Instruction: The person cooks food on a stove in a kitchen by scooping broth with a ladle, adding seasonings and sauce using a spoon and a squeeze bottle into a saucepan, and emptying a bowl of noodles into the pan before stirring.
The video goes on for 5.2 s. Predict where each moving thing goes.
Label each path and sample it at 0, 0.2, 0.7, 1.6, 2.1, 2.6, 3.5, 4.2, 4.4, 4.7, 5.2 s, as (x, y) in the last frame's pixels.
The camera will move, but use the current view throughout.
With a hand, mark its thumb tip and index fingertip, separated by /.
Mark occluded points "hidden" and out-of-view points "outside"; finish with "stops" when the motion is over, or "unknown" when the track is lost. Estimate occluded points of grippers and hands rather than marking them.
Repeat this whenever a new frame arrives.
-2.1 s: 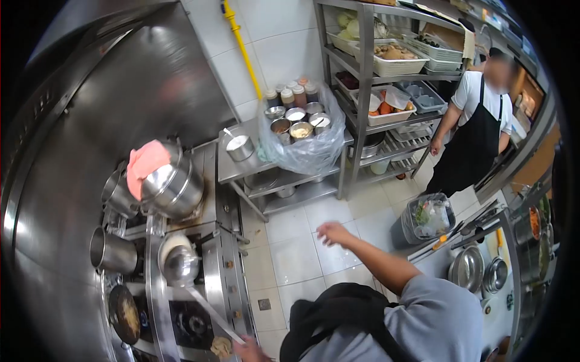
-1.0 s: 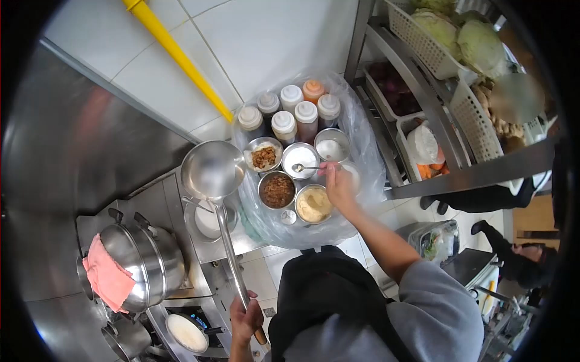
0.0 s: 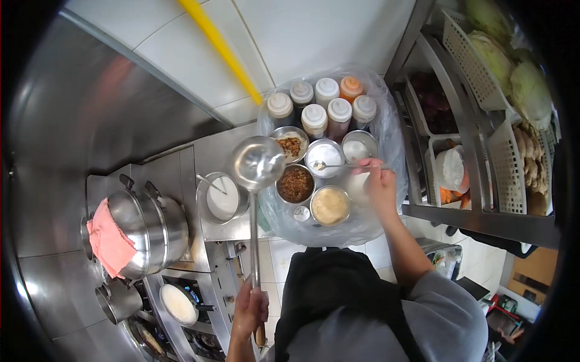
long steel ladle with wooden handle: (254, 226) (272, 232) (259, 243) (271, 267) (226, 332) outside outside outside outside outside (119, 358)
small metal seasoning spoon: (343, 166) (338, 169) (368, 198) (360, 215) hidden hidden hidden hidden hidden hidden hidden
left hand: (257, 286)/(259, 273) (269, 289)/(274, 280) (260, 299)/(264, 287) (275, 315)/(274, 303) (243, 358)/(246, 345) unknown
right hand: (373, 160)/(361, 163) (374, 161)/(359, 164) (377, 188)/(370, 187) (378, 198)/(368, 201) (358, 200)/(355, 190) unknown

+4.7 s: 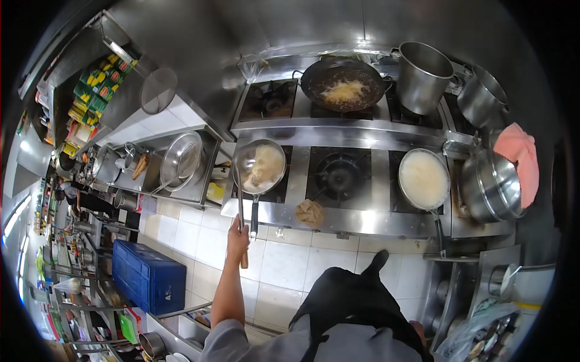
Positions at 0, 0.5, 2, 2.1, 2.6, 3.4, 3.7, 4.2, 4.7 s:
long steel ladle with wooden handle: (240, 204) (454, 76) hidden hidden (264, 200) (264, 197) (261, 194) (229, 200) (218, 195)
squeeze bottle of dark sauce: (517, 322) (517, 322) hidden hidden hidden hidden (519, 261) (307, 215) (286, 205)
left hand: (245, 225)/(238, 215) (443, 102)/(441, 95) unknown
right hand: (414, 318)/(412, 317) (427, 296)/(425, 295) unknown

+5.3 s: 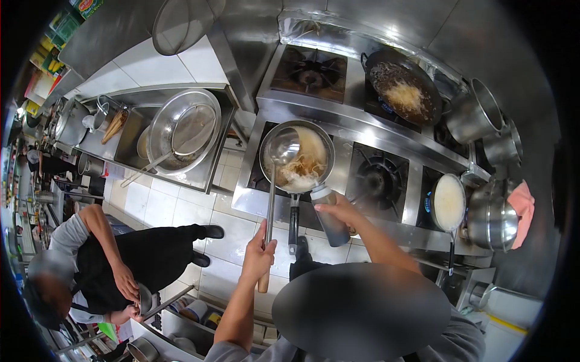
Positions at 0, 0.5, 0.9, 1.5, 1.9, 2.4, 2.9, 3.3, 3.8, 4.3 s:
long steel ladle with wooden handle: (271, 204) (272, 205) (270, 192) (272, 211) (266, 201) (360, 191) (460, 203) (523, 211) (500, 122) (512, 128)
squeeze bottle of dark sauce: (330, 215) (347, 219) (353, 231) (362, 237) (350, 232) (446, 289) (473, 319) (480, 328) stops
left hand: (275, 242)/(264, 220) (277, 238)/(266, 219) (271, 222)/(263, 200) (273, 249)/(264, 227) (261, 247)/(256, 226) (349, 215)/(348, 218) unknown
right hand: (318, 206)/(320, 195) (340, 218)/(347, 192) (346, 232)/(352, 207) (354, 238)/(361, 211) (342, 237)/(348, 210) (445, 295)/(460, 278) unknown

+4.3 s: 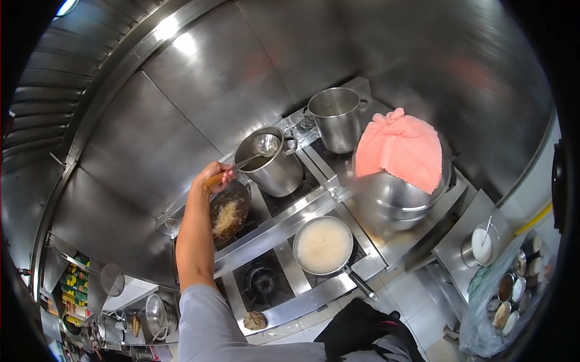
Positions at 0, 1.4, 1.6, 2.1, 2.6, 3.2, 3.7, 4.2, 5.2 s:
long steel ladle with wooden handle: (243, 164) (231, 215) (274, 256) (304, 282) (297, 282) (308, 285) (310, 271) (304, 285) (232, 176)
left hand: (233, 163)/(230, 168) (209, 226)/(219, 222) (256, 275)/(261, 266) (309, 304)/(299, 290) (301, 303)/(294, 288) (311, 309)/(304, 294) (306, 297)/(304, 280) (298, 325)/(295, 310) (227, 196)/(228, 185)
right hand: (427, 357)/(424, 358) (443, 302)/(442, 301) (439, 301)/(439, 299) (438, 332)/(437, 332) (406, 324)/(405, 323) (372, 290)/(370, 290) (370, 290)/(370, 291) (374, 282)/(377, 273) (414, 321)/(413, 322)

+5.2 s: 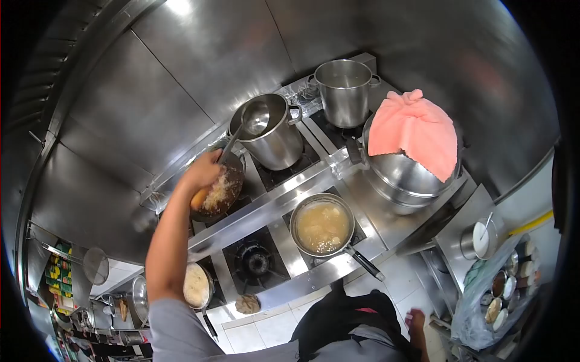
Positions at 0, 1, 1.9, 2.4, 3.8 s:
long steel ladle with wooden handle: (230, 145) (236, 134) (280, 246) (303, 263) (238, 137)
left hand: (225, 168)/(225, 155) (225, 131)/(222, 136) (260, 271)/(264, 257) (315, 302)/(303, 286) (231, 132)/(231, 136)
right hand: (411, 308)/(410, 309) (391, 320)/(393, 321) (421, 294)/(420, 293) (434, 299)/(434, 299) (399, 321)/(396, 321)

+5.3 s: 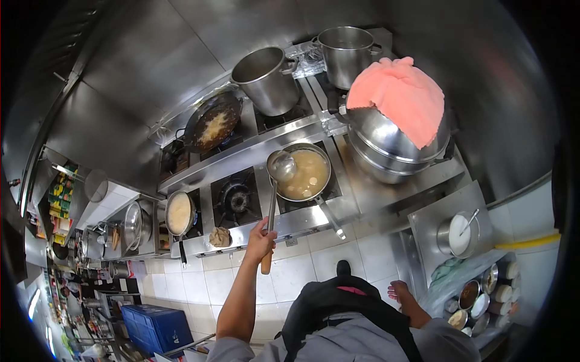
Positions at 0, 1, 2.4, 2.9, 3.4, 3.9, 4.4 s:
long steel ladle with wooden handle: (273, 206) (209, 95) (268, 198) (226, 275) (207, 347) (188, 335) (167, 339)
left hand: (276, 233)/(268, 217) (201, 113)/(207, 103) (257, 237)/(256, 219) (230, 309)/(233, 302) (216, 357)/(219, 357) (196, 338)/(199, 337) (169, 336)/(172, 337)
right hand: (391, 281)/(391, 280) (369, 293)/(369, 292) (354, 281)/(353, 281) (295, 244)/(300, 241) (248, 282)/(252, 277) (68, 253)/(67, 251) (77, 221)/(78, 218)

